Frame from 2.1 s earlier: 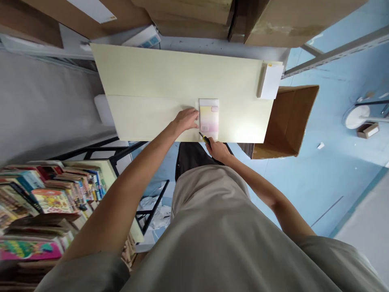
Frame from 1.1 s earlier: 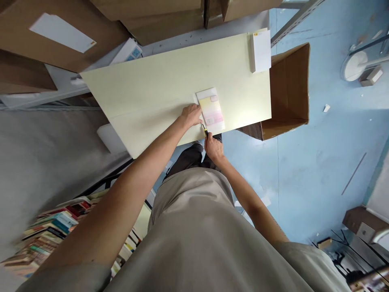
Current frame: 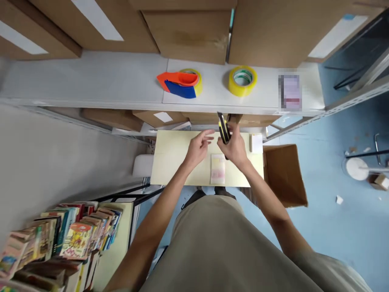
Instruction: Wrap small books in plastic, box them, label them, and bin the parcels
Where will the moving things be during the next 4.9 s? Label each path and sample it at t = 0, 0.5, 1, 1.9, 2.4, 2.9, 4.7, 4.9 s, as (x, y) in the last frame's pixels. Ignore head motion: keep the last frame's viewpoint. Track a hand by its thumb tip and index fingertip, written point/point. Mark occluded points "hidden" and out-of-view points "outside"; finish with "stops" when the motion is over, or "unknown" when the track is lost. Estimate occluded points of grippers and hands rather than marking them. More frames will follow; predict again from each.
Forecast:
small yellow and pink book: (218, 169) (218, 169) (219, 166) (228, 163) (232, 157) (221, 154) (171, 150) (163, 150)
translucent white wrapping sheet: (218, 169) (218, 169) (219, 166) (228, 164) (232, 159) (221, 155) (169, 150) (161, 152)
yellow and black utility knife: (224, 130) (213, 85) (214, 87) (218, 93) stops
left hand: (207, 139)/(214, 132) (206, 152)/(208, 146) (209, 179)/(212, 175) (213, 172)/(211, 169) (225, 160)/(219, 162) (217, 157)/(213, 160) (158, 155)/(160, 151) (147, 160)/(147, 157)
right hand: (220, 138)/(224, 125) (218, 82)/(215, 86) (224, 170)/(227, 168) (227, 168)/(234, 170) (235, 165)/(238, 162) (228, 159)/(228, 155) (174, 149)/(176, 149) (171, 152)/(174, 151)

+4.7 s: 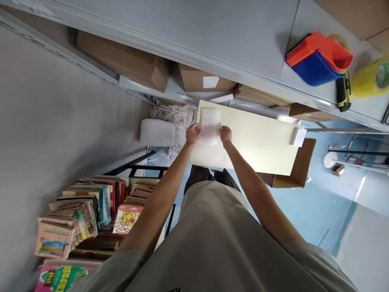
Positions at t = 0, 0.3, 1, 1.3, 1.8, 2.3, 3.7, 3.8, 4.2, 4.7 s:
translucent white wrapping sheet: (210, 127) (209, 130) (198, 125) stops
small brown cardboard box: hidden hidden outside outside outside outside (255, 158) (257, 154) stops
left hand: (200, 132)/(202, 127) (198, 139)/(197, 135) outside outside outside outside unknown
right hand: (219, 128)/(218, 127) (222, 133)/(222, 131) (169, 268)/(168, 246) outside outside outside (275, 165)/(273, 160) (275, 161)/(273, 154) (270, 163)/(266, 157) (282, 157)/(273, 148)

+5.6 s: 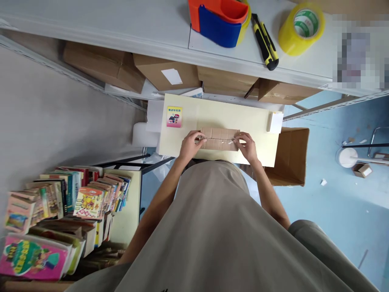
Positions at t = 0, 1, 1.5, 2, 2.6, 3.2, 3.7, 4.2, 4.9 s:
small brown cardboard box: (219, 140) (219, 141) (223, 128) (223, 136) (222, 143) (221, 135) (223, 128) (221, 139) (224, 142)
left hand: (204, 139)/(205, 137) (205, 137)/(203, 132) (205, 125)/(208, 121) (209, 135)/(210, 129) (208, 143)/(210, 132) (208, 134)/(209, 127) (208, 122)/(209, 124) (209, 136)/(205, 132) (224, 76)/(226, 88)

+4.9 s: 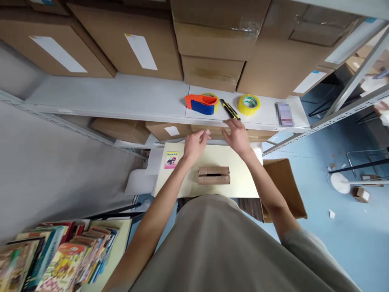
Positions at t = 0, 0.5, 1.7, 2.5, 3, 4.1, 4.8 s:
orange and blue tape dispenser: (202, 104) (201, 103) (207, 174) (211, 176) (214, 183) (214, 174) (213, 179)
left hand: (207, 130)/(210, 136) (193, 141)/(202, 145) (199, 175)/(197, 167) (197, 171)/(198, 174) (200, 177)/(201, 183) (204, 171)/(204, 173) unknown
right hand: (221, 127)/(220, 121) (194, 107)/(200, 102) (209, 186)/(213, 177) (215, 187)/(215, 177) (209, 185)/(222, 184) (204, 174)/(218, 174) (203, 179)/(217, 181)

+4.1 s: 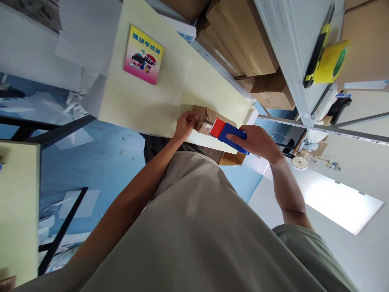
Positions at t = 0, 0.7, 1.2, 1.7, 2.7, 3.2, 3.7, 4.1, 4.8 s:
small brown cardboard box: (207, 120) (211, 124) (213, 127) (223, 131) (224, 132) (225, 132) (222, 133) (228, 137) (228, 137)
orange and blue tape dispenser: (230, 135) (226, 142) (231, 137) (258, 148) (245, 142) (248, 143) (241, 140) (262, 137) outside
right hand: (226, 135)/(240, 142) (222, 141)/(234, 148) (222, 134)/(238, 139) (245, 145)/(258, 149) (242, 144)/(243, 145) (246, 145)/(247, 146) (236, 140)/(237, 141) (265, 139)/(255, 139) (298, 24)/outside

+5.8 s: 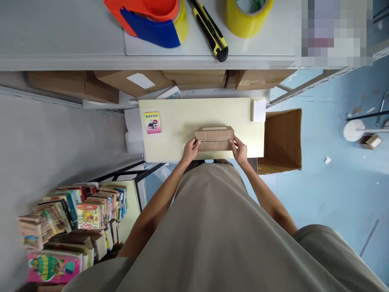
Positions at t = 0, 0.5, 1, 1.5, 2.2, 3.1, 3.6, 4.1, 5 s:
small yellow and pink book: (153, 122) (153, 122) (153, 122) (153, 122) (153, 122) (153, 122) (153, 122) (152, 119) (159, 132)
translucent white wrapping sheet: (139, 124) (139, 124) (139, 124) (139, 124) (139, 124) (144, 124) (156, 122) (155, 119) (160, 131)
small brown cardboard box: (215, 139) (207, 132) (205, 129) (204, 136) (205, 133) (209, 134) stops
left hand: (200, 140)/(200, 142) (190, 141)/(191, 135) (178, 130)/(186, 133) (192, 139)/(189, 130) (195, 137)/(189, 120) (131, 127)/(134, 130) (161, 128)/(163, 128) (153, 125)/(150, 122) (157, 138)/(148, 119)
right hand: (231, 139)/(230, 135) (230, 137)/(226, 133) (231, 126)/(224, 130) (212, 139)/(223, 128) (226, 128)/(227, 137) (174, 127)/(181, 127) (168, 127)/(169, 128) (152, 130)/(151, 130) (173, 137)/(168, 133)

